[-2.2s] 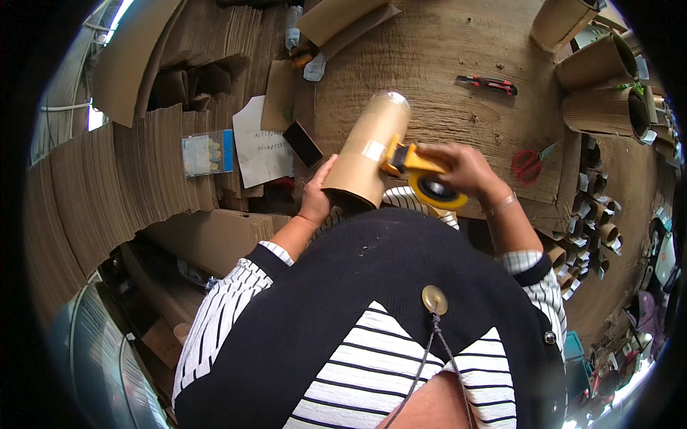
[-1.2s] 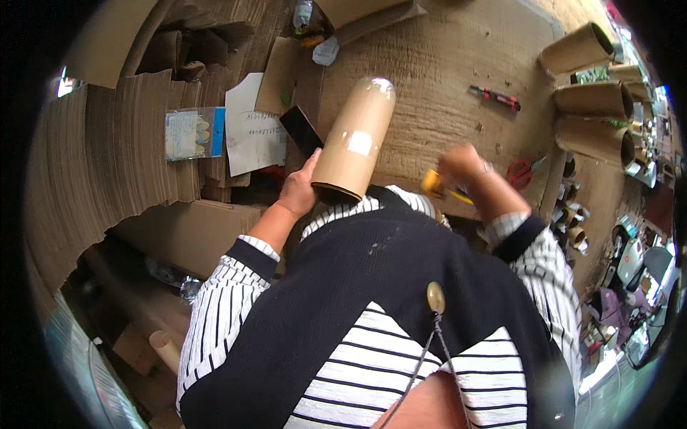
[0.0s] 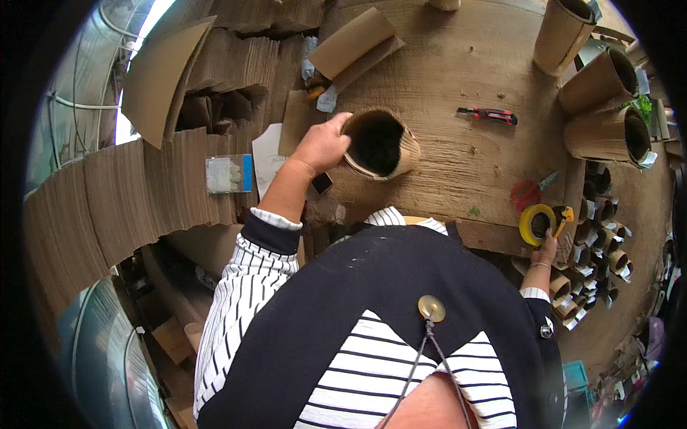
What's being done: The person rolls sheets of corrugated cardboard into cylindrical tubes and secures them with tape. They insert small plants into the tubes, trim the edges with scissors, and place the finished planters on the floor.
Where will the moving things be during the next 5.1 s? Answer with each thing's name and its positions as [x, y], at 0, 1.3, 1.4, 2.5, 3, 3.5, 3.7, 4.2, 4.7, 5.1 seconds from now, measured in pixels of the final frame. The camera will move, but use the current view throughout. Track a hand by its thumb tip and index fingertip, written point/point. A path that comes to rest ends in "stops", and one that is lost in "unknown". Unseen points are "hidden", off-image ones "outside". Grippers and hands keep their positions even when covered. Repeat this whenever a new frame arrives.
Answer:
taped cardboard tube: [381, 144] [378, 168] [379, 169] [381, 182] [385, 178] [387, 164] [397, 159] [415, 156] [424, 168] [416, 179]
red-handled scissors: [530, 192] hidden hidden [506, 185] [491, 185] [493, 183] [498, 187] [473, 211] [454, 208] [445, 199]
left hand: [343, 134]/[349, 113] [346, 155]/[348, 136] [345, 155]/[348, 139] [359, 164]/[357, 152] [355, 157]/[358, 145] [360, 173]/[357, 144] [370, 165]/[370, 135] [394, 161]/[396, 129] [407, 178]/[406, 138] [391, 183]/[402, 142]
right hand: [548, 229]/[550, 228] [504, 132]/[507, 111] [508, 138]/[512, 117] [507, 195]/[517, 182] [488, 183]/[506, 181] [489, 193]/[497, 181] [493, 195]/[506, 185] [473, 219]/[487, 194] [467, 215]/[480, 198] [468, 202]/[471, 186]

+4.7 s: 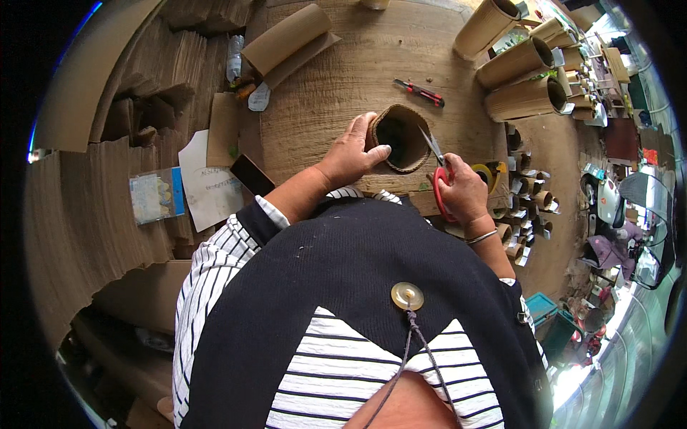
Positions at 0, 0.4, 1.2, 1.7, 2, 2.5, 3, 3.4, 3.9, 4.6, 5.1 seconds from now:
taped cardboard tube: [398, 139] [392, 151] [381, 149] [377, 139] [380, 135] [387, 135] [382, 154] [384, 155] [389, 147] [393, 150] [400, 153]
red-handled scissors: [440, 166] [433, 167] [479, 153] [496, 126] [504, 105] [506, 100] [509, 140] [521, 145] [522, 147] [530, 156] [538, 159]
left hand: [387, 150]/[374, 116] [370, 158]/[371, 120] [354, 139]/[378, 116] [361, 118]/[365, 107] [364, 115]/[366, 104] [357, 127]/[359, 112] [374, 130]/[376, 122] [366, 134]/[371, 121] [370, 127]/[372, 115] [376, 128]/[375, 119] [381, 128]/[382, 120]
right hand: [439, 176]/[447, 159] [436, 166]/[439, 151] [433, 145]/[431, 132] [434, 137]/[431, 124] [431, 125]/[427, 109] [431, 123]/[426, 106] [435, 152]/[431, 134] [433, 142]/[429, 126] [438, 140]/[436, 125] stops

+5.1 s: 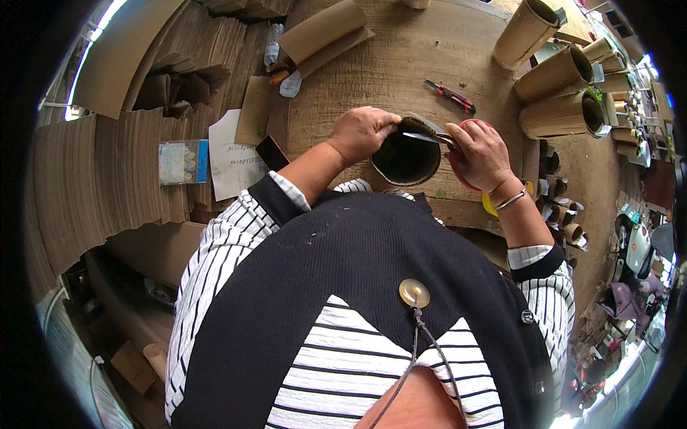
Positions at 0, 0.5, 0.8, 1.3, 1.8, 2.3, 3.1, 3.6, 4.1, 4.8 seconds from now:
taped cardboard tube: [406, 153] [408, 149] [411, 156] [409, 154] [390, 160] [387, 161] [417, 151] stops
red-handled scissors: [444, 139] [456, 136] [456, 136] [456, 133] [502, 139] [489, 152] [495, 151] stops
thin cardboard strips: hidden hidden hidden hidden [455, 130] [455, 130] [465, 106] [550, 65] [534, 330] [431, 418]
left hand: [392, 125]/[395, 118] [391, 125]/[396, 117] [396, 135]/[402, 125] [397, 131]/[403, 123] [367, 134]/[380, 119] [357, 139]/[368, 127] [324, 107]/[365, 115] [341, 74]/[418, 86] [423, 225]/[461, 213] [393, 307]/[432, 287]
right hand: [455, 145]/[452, 129] [461, 147]/[458, 129] [465, 145]/[460, 125] [463, 142]/[458, 124] [489, 132]/[507, 115] [486, 150]/[499, 144] [442, 149]/[439, 145] [492, 86]/[491, 77] [461, 229]/[453, 224] [436, 361]/[434, 358]

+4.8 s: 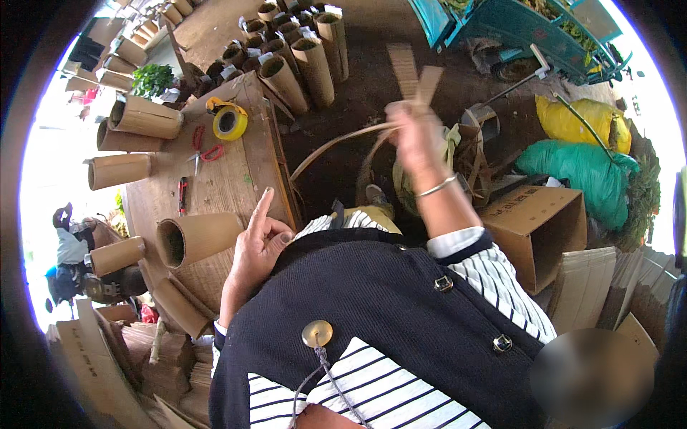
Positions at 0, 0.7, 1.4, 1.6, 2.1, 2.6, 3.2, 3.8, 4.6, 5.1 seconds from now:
white paper label: [226, 320] [226, 320] [226, 320] [226, 320] [226, 311] [203, 319] [205, 314] [193, 311] [183, 293] [182, 230]
left hand: [292, 232]/[268, 191] [305, 206]/[307, 202] [249, 292]/[250, 291] [248, 303]/[248, 307] [241, 310]/[243, 306] [234, 312]/[233, 299] [217, 294]/[215, 286] [219, 308]/[209, 295] [215, 286]/[210, 275] [168, 238]/[155, 232]
right hand: [398, 116]/[398, 119] [450, 170]/[455, 174] [287, 191]/[283, 189] [295, 206]/[289, 201] [256, 257]/[248, 254] [223, 294]/[217, 297] [222, 289]/[211, 296] [217, 291]/[215, 289] [211, 272]/[205, 264] [211, 213]/[194, 199]

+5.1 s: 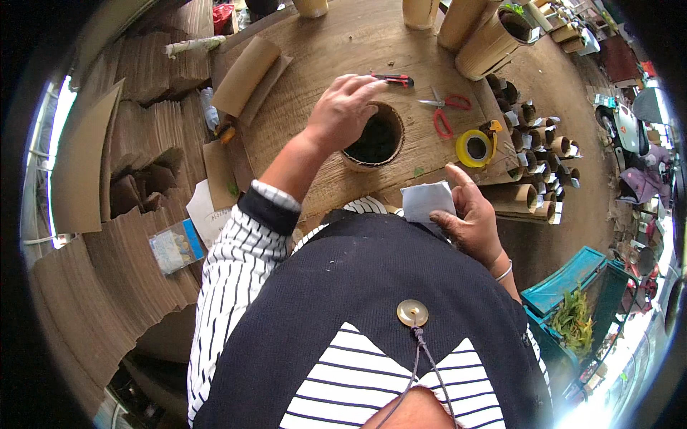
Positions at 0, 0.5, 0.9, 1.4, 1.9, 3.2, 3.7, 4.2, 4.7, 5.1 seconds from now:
taped cardboard tube: [372, 137] [371, 141] [375, 143] [376, 150] [369, 141] [425, 8] [432, 15] [432, 15] [432, 15] [434, 22]
white paper label: [428, 202] [434, 192] [422, 117] [394, 122] [383, 111] outside outside outside outside outside
cardboard tube planter: [462, 21] [462, 21] [462, 21] [462, 21] [462, 21] [462, 21] [462, 21] [465, 5] [473, 10] [477, 15]
cardboard tube planter: [421, 13] [421, 13] [421, 13] [421, 13] [421, 13] [421, 13] [421, 13] [421, 13] [421, 13] outside
left hand: [375, 109]/[382, 88] [360, 120]/[381, 110] [358, 127]/[381, 118] [361, 130]/[381, 122] [358, 122]/[373, 98] [331, 227]/[326, 223] [324, 197]/[320, 188] [385, 50]/[385, 39] outside outside
right hand: [433, 215]/[442, 178] [441, 199]/[438, 189] [421, 127]/[425, 119] [395, 127]/[404, 123] [382, 149]/[387, 131] [421, 22]/[419, 15] [478, 70]/[478, 67] [479, 7]/[483, 6] [483, 12]/[484, 13] [486, 14]/[487, 12]

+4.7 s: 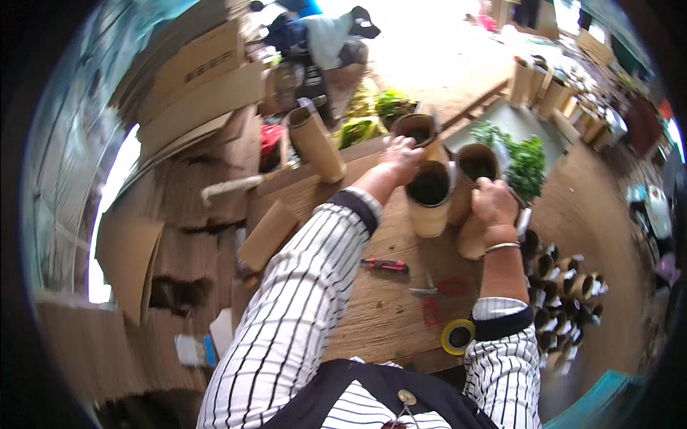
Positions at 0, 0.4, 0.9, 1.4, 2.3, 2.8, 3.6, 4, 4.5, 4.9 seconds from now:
taped cardboard tube: [428, 197] [428, 207] [366, 210] [329, 190] [326, 194] [320, 248] [323, 297] [322, 295] [317, 306] [332, 384]
white paper label: [452, 174] [447, 184] [369, 197] [325, 150] [318, 161] [313, 227] [316, 288] [314, 288] [317, 306] [356, 417]
cardboard tube planter: [483, 228] [490, 237] [485, 234] [483, 233] [492, 236] [491, 231] [481, 203] [507, 281] outside outside
cardboard tube planter: [472, 180] [477, 185] [469, 182] [469, 185] [473, 185] [464, 178] [453, 175] [481, 237] [485, 421] outside
cardboard tube planter: [416, 133] [409, 151] [334, 166] [281, 182] [272, 185] [266, 214] [261, 263] [255, 265] [269, 251] [338, 300]
cardboard tube planter: [317, 144] [317, 144] [317, 144] [304, 134] [314, 158] [326, 203] [323, 244] [321, 242] [340, 261] [381, 343]
left hand: [414, 169]/[421, 156] [406, 180]/[413, 175] [344, 177]/[349, 172] [297, 167]/[295, 143] [292, 177]/[295, 171] [286, 219]/[293, 216] [288, 273]/[296, 266] [292, 268]/[297, 264] [304, 270]/[300, 264] [341, 340]/[349, 336]
right hand: [477, 190]/[480, 188] [481, 190]/[483, 185] [477, 187]/[480, 183] [481, 192]/[484, 187] [474, 207]/[485, 201] [470, 199]/[485, 176] [462, 193]/[460, 189] [515, 266]/[515, 257] outside outside

